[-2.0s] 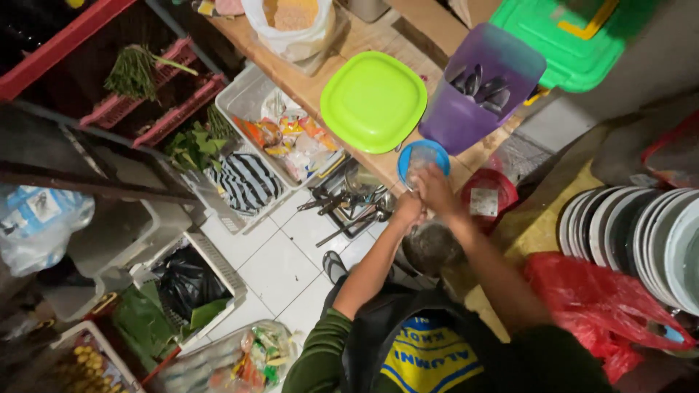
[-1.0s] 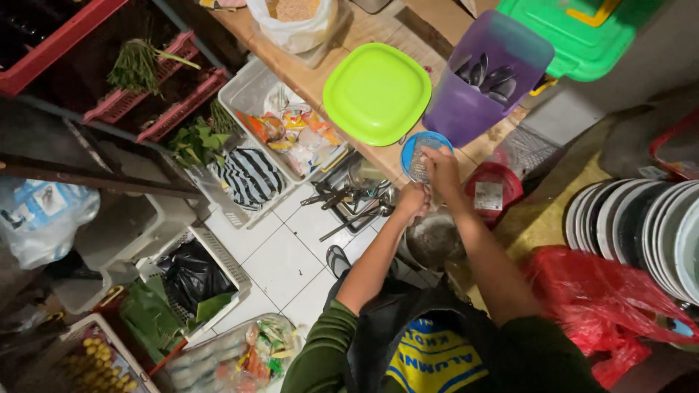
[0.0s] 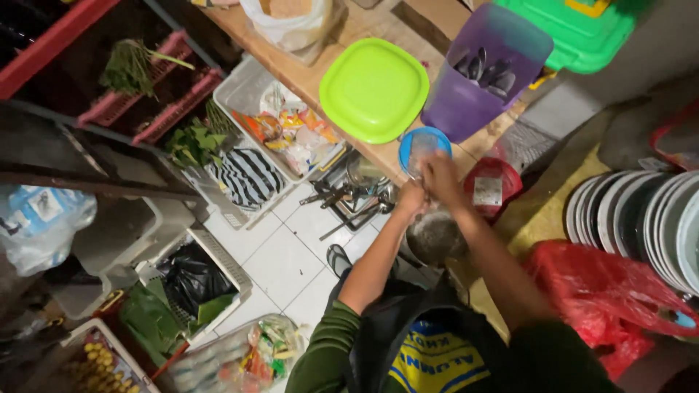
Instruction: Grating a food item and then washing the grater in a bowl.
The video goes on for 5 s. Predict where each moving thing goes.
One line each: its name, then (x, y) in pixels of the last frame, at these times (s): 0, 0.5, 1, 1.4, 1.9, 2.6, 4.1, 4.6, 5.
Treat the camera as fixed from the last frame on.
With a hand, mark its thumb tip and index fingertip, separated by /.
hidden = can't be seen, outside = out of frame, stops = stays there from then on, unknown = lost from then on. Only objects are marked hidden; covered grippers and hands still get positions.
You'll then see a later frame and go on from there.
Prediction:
left hand: (421, 183)/(427, 191) (419, 182)/(426, 190) (416, 179)/(425, 189) (417, 183)/(425, 193) (419, 187)/(426, 196) (418, 190)/(427, 199) (419, 190)/(429, 200) (403, 180)/(407, 185) (406, 173)/(407, 180)
right hand: (419, 163)/(418, 159) (417, 158)/(417, 155) (415, 157)/(416, 156) (416, 166)/(417, 163) (416, 158)/(421, 171) (419, 160)/(421, 160) (430, 155)/(426, 151) (426, 152)/(429, 142) (422, 145)/(424, 139)

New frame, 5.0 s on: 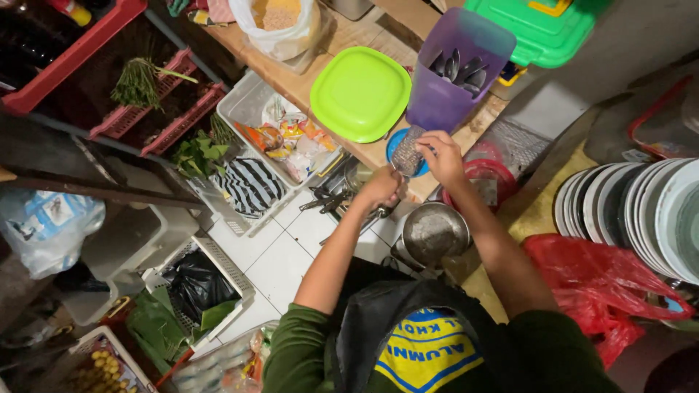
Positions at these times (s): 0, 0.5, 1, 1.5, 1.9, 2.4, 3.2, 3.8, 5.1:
small metal hand grater: (407, 154) (409, 159) (412, 153) (413, 157) (411, 162) (413, 164) (411, 168) (409, 166) (404, 162)
left hand: (399, 176)/(402, 183) (408, 183)/(408, 185) (405, 181)/(404, 184) (408, 183)/(407, 187) (408, 186)/(408, 192) (409, 188)/(408, 195) (410, 193)/(415, 197) (410, 191)/(415, 197) (401, 182)/(407, 187)
right hand: (413, 148)/(415, 143) (418, 159)/(417, 162) (416, 161)/(419, 159) (420, 158)/(424, 161) (413, 162)/(415, 160) (420, 157)/(421, 162) (413, 171)/(413, 170) (412, 171)/(415, 173) (405, 160)/(404, 158)

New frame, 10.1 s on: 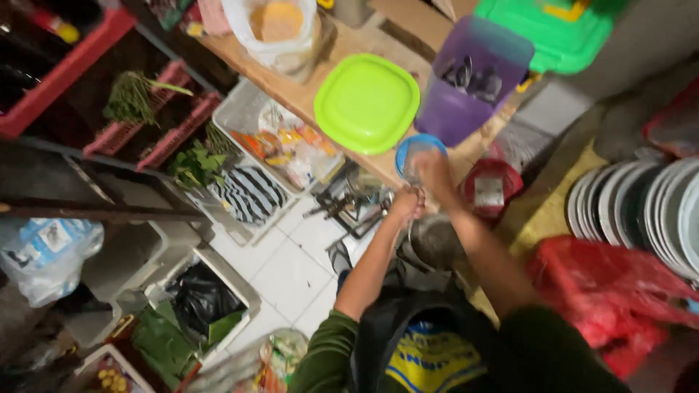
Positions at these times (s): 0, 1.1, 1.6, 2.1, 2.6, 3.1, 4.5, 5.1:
right hand: (416, 166)/(420, 167) (422, 159)/(423, 162) (418, 159)/(418, 164) (411, 163)/(414, 166) (419, 161)/(420, 162) (417, 165)/(418, 171) (420, 152)/(415, 147) (417, 148)/(415, 144)

